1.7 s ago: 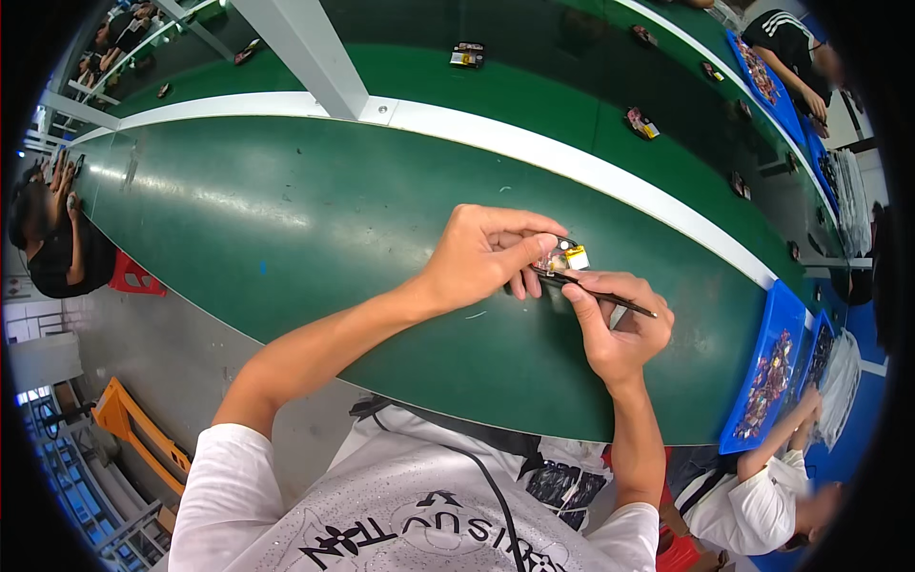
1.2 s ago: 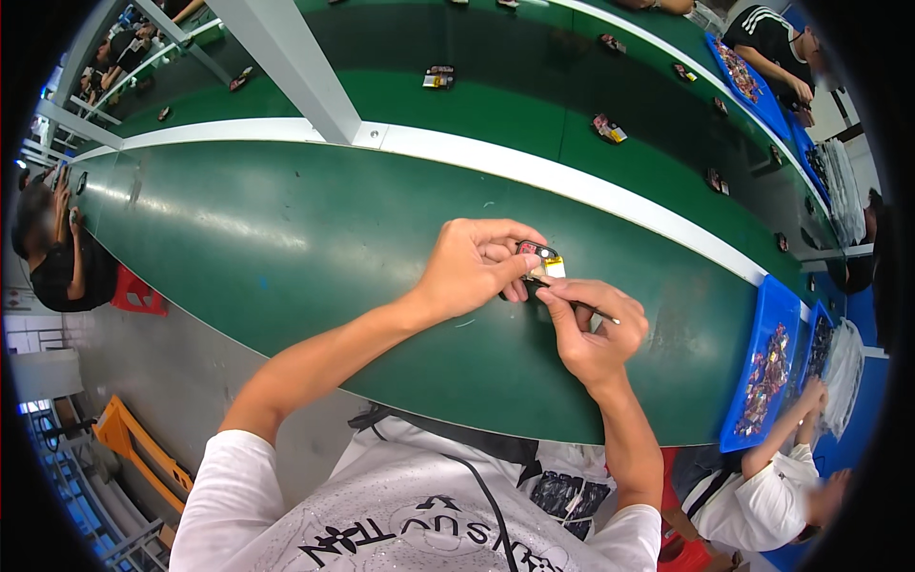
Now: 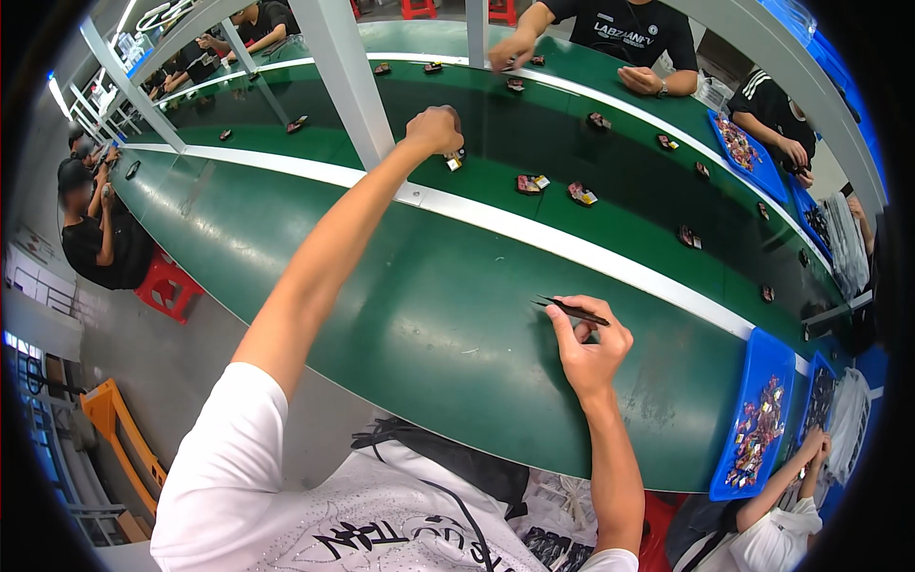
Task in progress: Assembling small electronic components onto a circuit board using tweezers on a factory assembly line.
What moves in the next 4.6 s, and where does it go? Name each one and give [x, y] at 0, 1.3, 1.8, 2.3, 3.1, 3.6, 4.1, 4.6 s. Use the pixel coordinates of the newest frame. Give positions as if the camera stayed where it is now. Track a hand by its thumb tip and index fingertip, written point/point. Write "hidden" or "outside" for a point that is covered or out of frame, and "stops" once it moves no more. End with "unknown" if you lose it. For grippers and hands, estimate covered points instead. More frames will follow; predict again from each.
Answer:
black tweezers: [575, 312] [575, 313] [575, 311] [578, 317] [577, 320] [574, 321] [573, 321] [563, 328]
small black electronic module with battery: [455, 156] [526, 279] [523, 275] [522, 276] [520, 279] [518, 277] [517, 282] [515, 273]
left hand: [452, 141]/[453, 137] [525, 295]/[535, 281] [524, 297]/[534, 280] [523, 290]/[536, 287] [523, 299]/[537, 292] [521, 295]/[538, 289] [519, 295]/[535, 294] [518, 286]/[532, 285]
right hand: [553, 306]/[568, 300] [554, 312]/[564, 307] [554, 309]/[564, 305] [551, 312]/[563, 309] [548, 317]/[560, 313] [544, 317]/[556, 313] [544, 319]/[557, 312] [538, 322]/[550, 314]

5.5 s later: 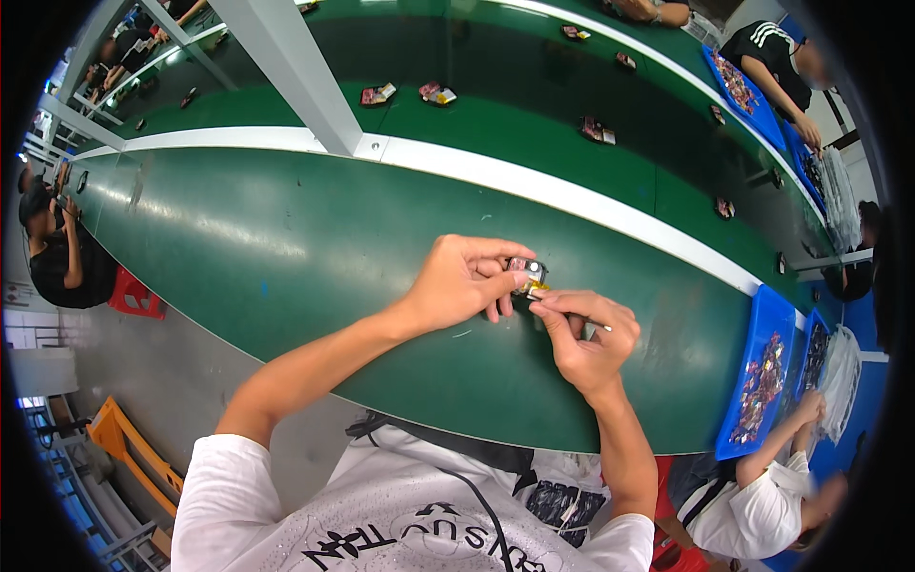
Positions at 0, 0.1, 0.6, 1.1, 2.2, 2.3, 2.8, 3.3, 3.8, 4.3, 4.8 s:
black tweezers: [575, 316] [573, 316] [597, 265] [589, 278] [609, 284] [604, 286] [593, 286] [599, 282] [601, 292] [597, 301] [594, 304]
small black electronic module with battery: [528, 277] [531, 282] [513, 122] [548, 129] stops
small black electronic module with battery: [436, 94] [436, 94] [436, 94] [425, 88] [546, 266] [544, 270] [544, 271] [545, 268] [547, 276] [547, 283] [546, 283]
left hand: [520, 277]/[530, 258] [520, 277]/[531, 261] [516, 117]/[508, 100] [423, 89]/[417, 81] [537, 257]/[539, 251] [533, 266]/[539, 254] [536, 267]/[545, 254] [536, 266]/[544, 247] [534, 258]/[546, 259] stops
right hand: [540, 303]/[549, 302] [539, 304]/[550, 304] [569, 259]/[584, 254] [566, 274]/[580, 266] [586, 283]/[598, 275] [580, 283]/[595, 275] [567, 284]/[580, 278] [574, 281]/[583, 276] [569, 289]/[582, 285] [561, 297]/[575, 294] [559, 300]/[573, 296]

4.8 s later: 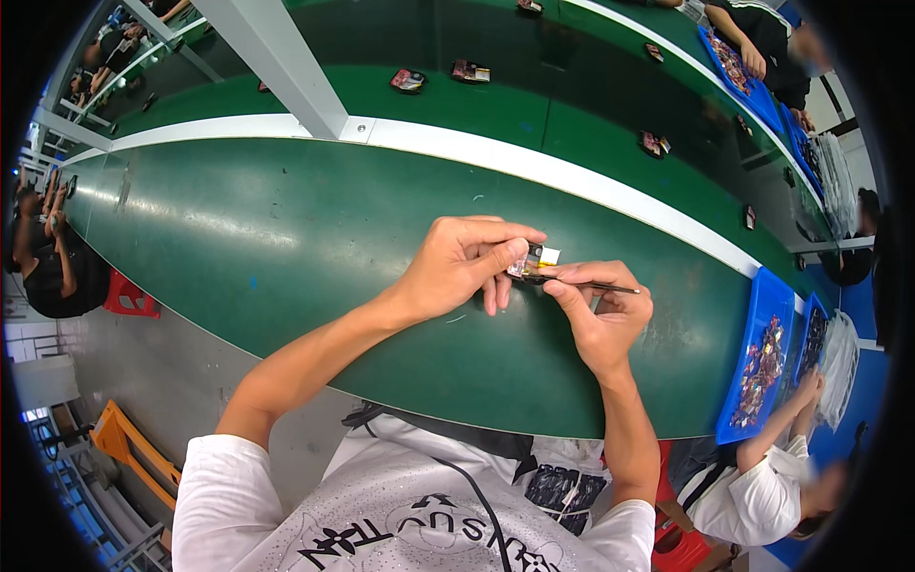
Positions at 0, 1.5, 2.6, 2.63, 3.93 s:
black tweezers: [586, 285] [579, 296] [568, 297] stops
left hand: [522, 243]/[540, 242] [521, 253]/[533, 242] [511, 251]/[513, 247] stops
right hand: [549, 280]/[564, 276] [540, 286]/[553, 286] [532, 288]/[543, 288] stops

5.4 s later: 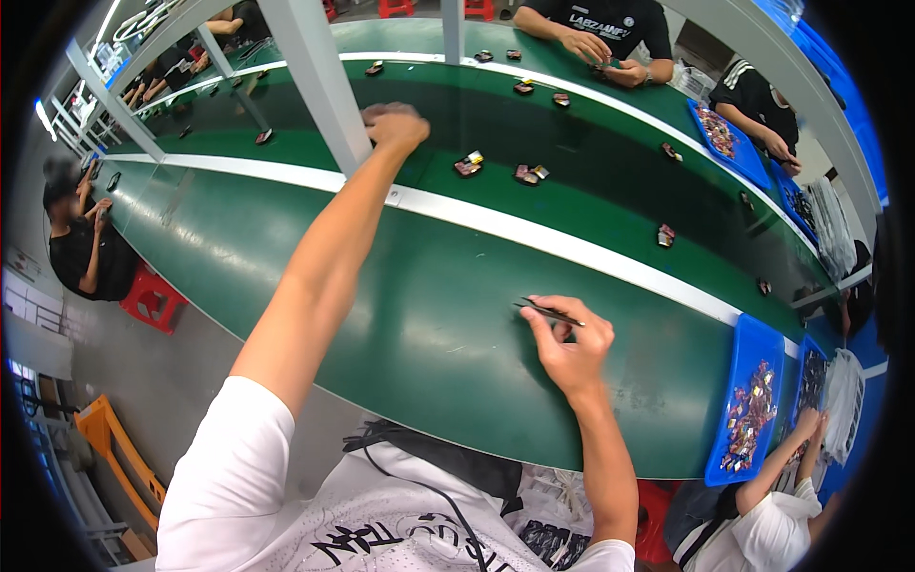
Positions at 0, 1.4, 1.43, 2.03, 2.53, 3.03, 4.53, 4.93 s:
black tweezers: [550, 313] [600, 300] [604, 299] [578, 311] [567, 318] [574, 311] [575, 326] [573, 325]
small black electronic module with battery: hidden [498, 268] [503, 271] [507, 303] [515, 301] [517, 298] [526, 287] [524, 288]
left hand: [387, 119]/[365, 113] [496, 246]/[499, 253] [500, 254]/[503, 260] [502, 296]/[514, 280] [510, 297]/[520, 276] [518, 300]/[527, 286] [518, 290]/[531, 283] [519, 290]/[528, 285]
right hand: [515, 307]/[528, 301] [577, 295]/[588, 291] [582, 292]/[593, 288] [554, 311]/[568, 305] [543, 317]/[555, 310] [552, 313]/[561, 309] [547, 318]/[559, 317] [545, 317]/[558, 315]

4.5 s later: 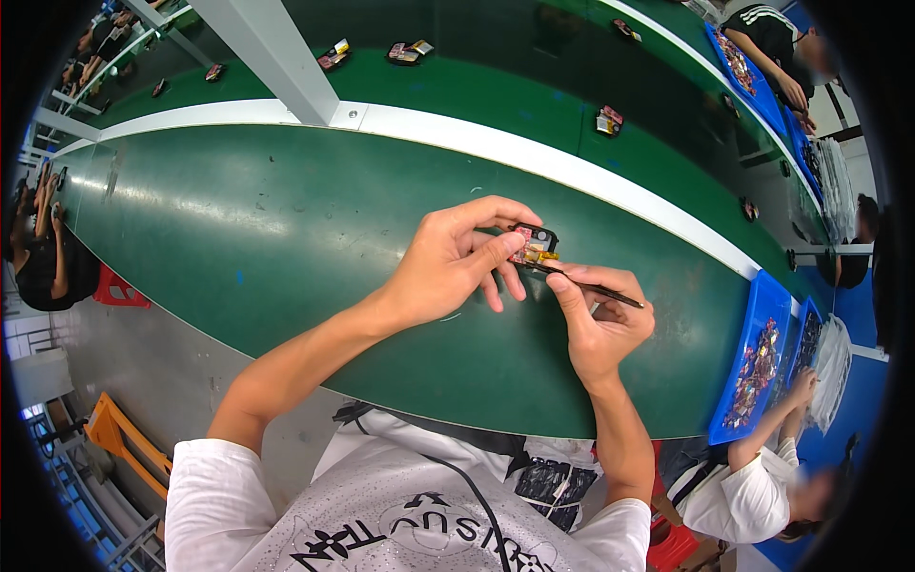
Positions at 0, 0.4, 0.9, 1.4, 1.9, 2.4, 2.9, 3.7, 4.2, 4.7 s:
black tweezers: [592, 287] [588, 285] [589, 283] [584, 285] [582, 288] [582, 296] [577, 278] [574, 276] [583, 270] [570, 267]
small black electronic module with battery: [535, 246] [532, 247] [527, 246] [527, 248] [529, 250] [529, 253] [532, 212] [506, 53] stops
left hand: [518, 238]/[533, 225] [519, 237]/[530, 227] [515, 234]/[526, 227] [516, 236]/[526, 230] [519, 236]/[527, 233] [521, 253]/[526, 237] [505, 189]/[511, 182] [261, 66]/[266, 68] [314, 30]/[314, 44] [252, 62]/[249, 68]
right hand: [555, 274]/[571, 273] [552, 272]/[569, 270] [552, 273]/[569, 268] [546, 274]/[562, 270] [543, 277]/[559, 275] [539, 282]/[553, 281] [547, 264]/[566, 262] [546, 269]/[563, 262] [557, 260]/[576, 253] [545, 261]/[563, 254]

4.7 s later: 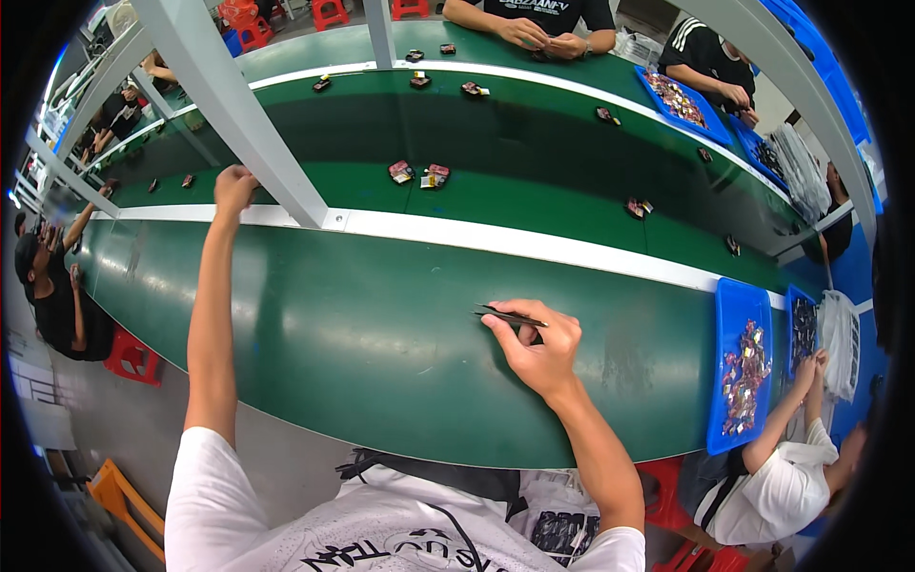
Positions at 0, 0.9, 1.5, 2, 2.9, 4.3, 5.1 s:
black tweezers: [512, 317] [524, 310] [515, 311] [550, 301] [525, 311] [527, 321] [526, 332]
small black electronic module with battery: [435, 176] [410, 183] [400, 186] [439, 292] [447, 297] [448, 307] [441, 302]
left hand: [257, 171]/[255, 176] [434, 172]/[433, 167] [400, 173]/[403, 167] [442, 278]/[452, 266] [461, 297]/[469, 282] [462, 304]/[474, 298] [458, 301]/[472, 295]
right hand: [491, 316]/[502, 307] [503, 309]/[515, 300] [494, 312]/[506, 302] [527, 302]/[541, 290] [500, 315]/[512, 305] [496, 326]/[509, 318] [491, 328]/[503, 325]

